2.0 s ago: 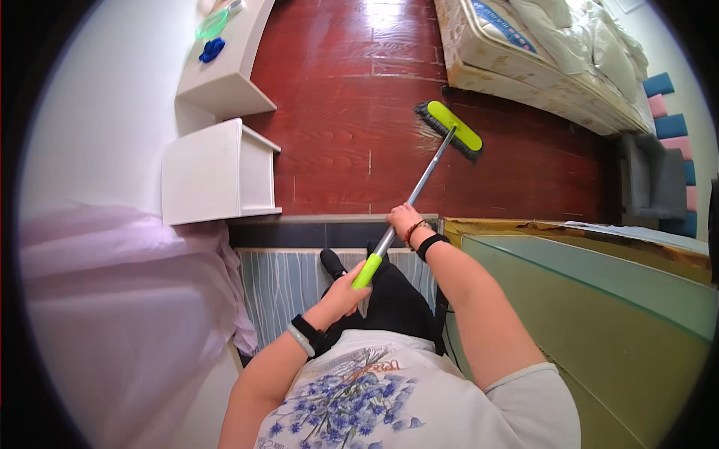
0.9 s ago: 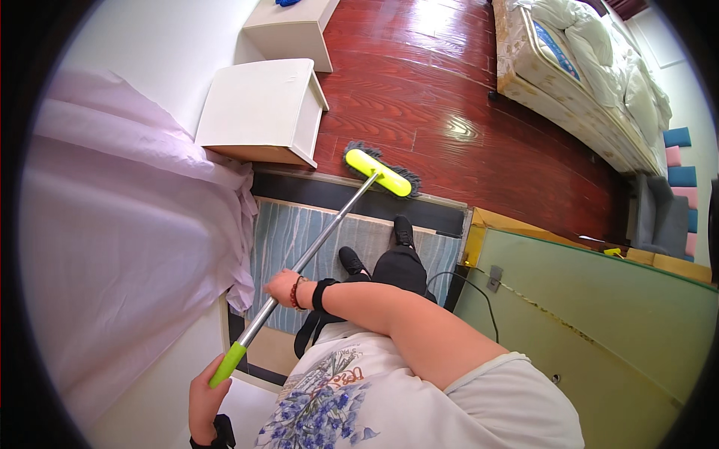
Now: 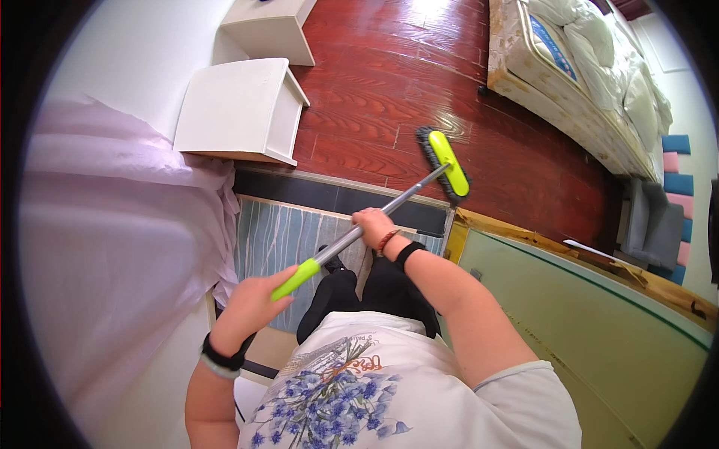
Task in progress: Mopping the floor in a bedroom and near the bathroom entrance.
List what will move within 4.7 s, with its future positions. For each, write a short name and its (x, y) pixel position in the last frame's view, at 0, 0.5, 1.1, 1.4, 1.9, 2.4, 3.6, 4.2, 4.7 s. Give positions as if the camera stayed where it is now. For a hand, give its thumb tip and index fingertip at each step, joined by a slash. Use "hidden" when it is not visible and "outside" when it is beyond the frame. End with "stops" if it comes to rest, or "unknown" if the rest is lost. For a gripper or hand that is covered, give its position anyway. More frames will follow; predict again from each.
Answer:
lime green mop with metal pole: (393, 205) (370, 214) (265, 273) (268, 269) (269, 258) (280, 204) (297, 171) (278, 265) (301, 268)
left hand: (293, 301)/(298, 268) (266, 321)/(265, 291) (229, 421)/(212, 397) (225, 406)/(212, 379) (248, 394)/(233, 371) (266, 343)/(252, 320) (294, 286)/(280, 262) (246, 409)/(235, 382) (207, 400)/(201, 367)
right hand: (364, 227)/(361, 224) (352, 235)/(345, 231) (273, 309)/(267, 309) (278, 297)/(270, 295) (284, 285)/(280, 285) (295, 233)/(293, 233) (310, 209)/(305, 205) (290, 294)/(283, 292) (292, 286)/(290, 286)

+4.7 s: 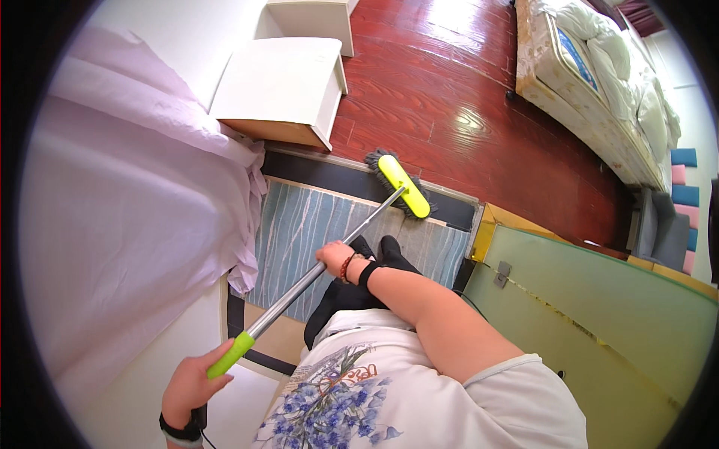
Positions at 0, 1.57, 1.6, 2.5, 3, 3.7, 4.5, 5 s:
lime green mop with metal pole: (352, 237) (232, 296) (226, 292) (241, 278) (351, 263) (308, 296) (366, 300) (309, 346)
left hand: (235, 383)/(232, 341) (186, 387)/(176, 365) (184, 386)/(173, 364) (176, 362)/(170, 349) (273, 330)/(270, 314) (234, 403)/(221, 382) (306, 385)/(304, 363) (236, 415)/(238, 402)
right hand: (330, 263)/(327, 263) (257, 275)/(250, 273) (252, 274)/(243, 271) (271, 263)/(265, 258) (371, 248)/(370, 242) (317, 279)/(317, 273) (380, 278)/(379, 276) (325, 321)/(325, 317)

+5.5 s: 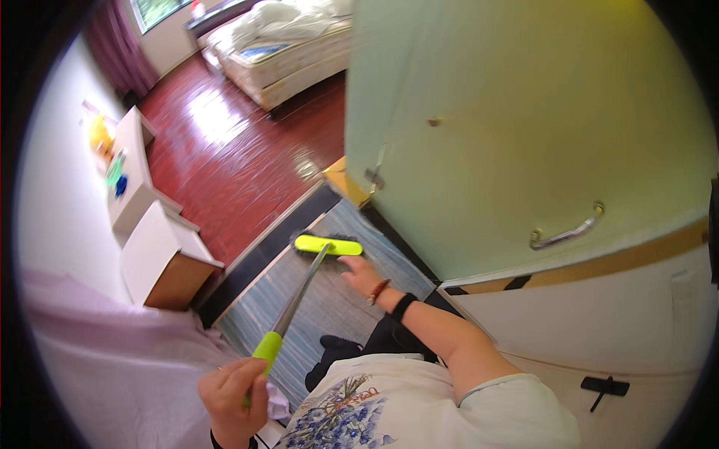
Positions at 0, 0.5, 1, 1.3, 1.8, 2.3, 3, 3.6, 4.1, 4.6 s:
lime green mop with metal pole: (297, 297) (394, 209) (441, 207) (451, 190) (449, 129) (456, 102) (459, 79) (469, 82) (464, 79) (417, 102)
frosted green glass door: (506, 140) (506, 140) (594, 105) (578, 85) (523, 39) (486, 24) (419, 13) (380, 16) (405, 28) (424, 76)
left hand: (260, 375)/(259, 367) (354, 119)/(363, 130) (450, 81)/(448, 102) (460, 77)/(455, 95) (442, 54)/(440, 67) (449, 51)/(446, 60) (439, 50)/(441, 59) (450, 60)/(454, 69) (445, 59)/(448, 66) (381, 83)/(383, 95)
right hand: (347, 275)/(345, 260) (574, 226)/(584, 223) (573, 195)/(571, 202) (581, 168)/(582, 173) (573, 139)/(574, 142) (558, 113)/(557, 114) (507, 59)/(506, 60) (479, 38)/(477, 38) (485, 37)/(485, 37) (478, 119)/(482, 120)

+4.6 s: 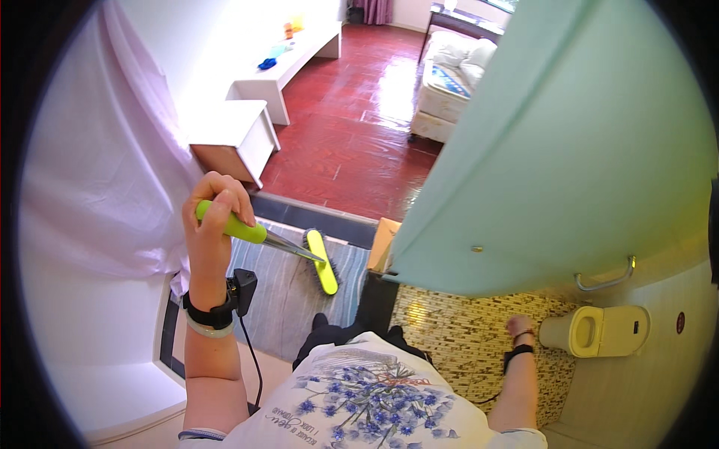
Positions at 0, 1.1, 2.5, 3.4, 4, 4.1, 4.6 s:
lime green mop with metal pole: (281, 244) (223, 305) (156, 362) (213, 356) (175, 372) (164, 378) (147, 383)
left hand: (234, 196)/(238, 207) (134, 347)/(140, 351) (96, 386)/(102, 395) (147, 369)/(147, 368) (113, 388)/(115, 389) (104, 398)/(106, 402) (89, 397)/(94, 402)
right hand: (522, 321)/(523, 326) (267, 301)/(261, 299) (198, 358)/(195, 356) (272, 344)/(270, 338) (225, 364)/(223, 359) (207, 370)/(205, 365) (198, 370)/(196, 367)

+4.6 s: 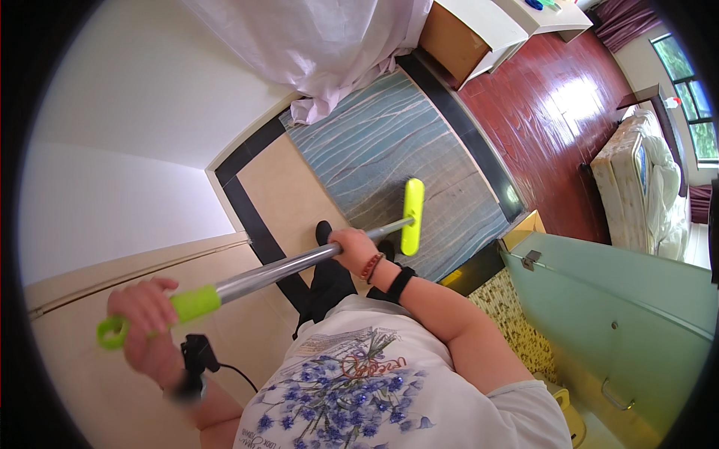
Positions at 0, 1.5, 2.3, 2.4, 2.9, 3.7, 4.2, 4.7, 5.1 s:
lime green mop with metal pole: (281, 268) (163, 206) (348, 163) (368, 160) (342, 160) (254, 180) (332, 144) (329, 139) (234, 200)
left hand: (142, 327)/(148, 325) (64, 241)/(69, 250) (258, 159)/(263, 156) (290, 154)/(294, 147) (257, 153)/(260, 149) (111, 177)/(125, 218) (254, 155)/(254, 153) (262, 146)/(262, 143) (137, 233)/(141, 235)
right hand: (337, 252)/(339, 247) (226, 199)/(226, 194) (405, 175)/(404, 163) (419, 174)/(417, 163) (383, 173)/(381, 165) (294, 201)/(291, 192) (376, 146)/(370, 135) (372, 144)/(366, 135) (286, 197)/(282, 189)

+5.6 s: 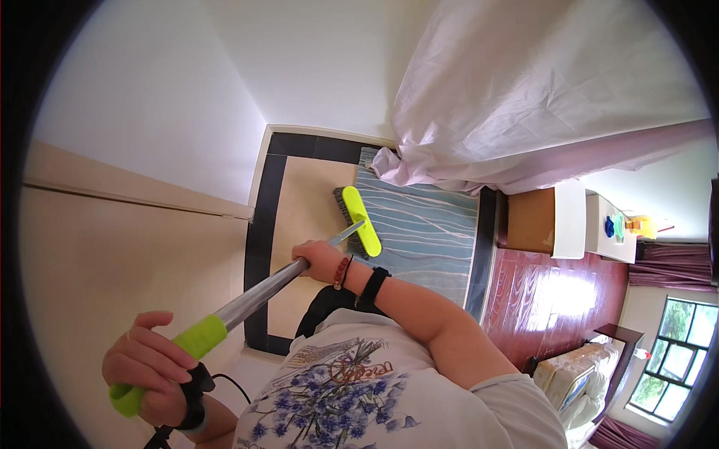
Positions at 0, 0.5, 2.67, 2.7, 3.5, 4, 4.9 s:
lime green mop with metal pole: (267, 288) (403, 237) (308, 285) (308, 288) (314, 360) (321, 356) (311, 239)
left hand: (168, 393)/(167, 383) (358, 243)/(363, 236) (309, 387)/(307, 388) (313, 384)/(312, 386) outside (350, 444)/(328, 433) (327, 349)/(307, 336)
right hand: (305, 274)/(303, 262) (425, 245)/(428, 234) (319, 255)/(315, 255) (318, 258)/(315, 258) (330, 377)/(329, 375) (323, 331)/(322, 330) (321, 262)/(318, 257)

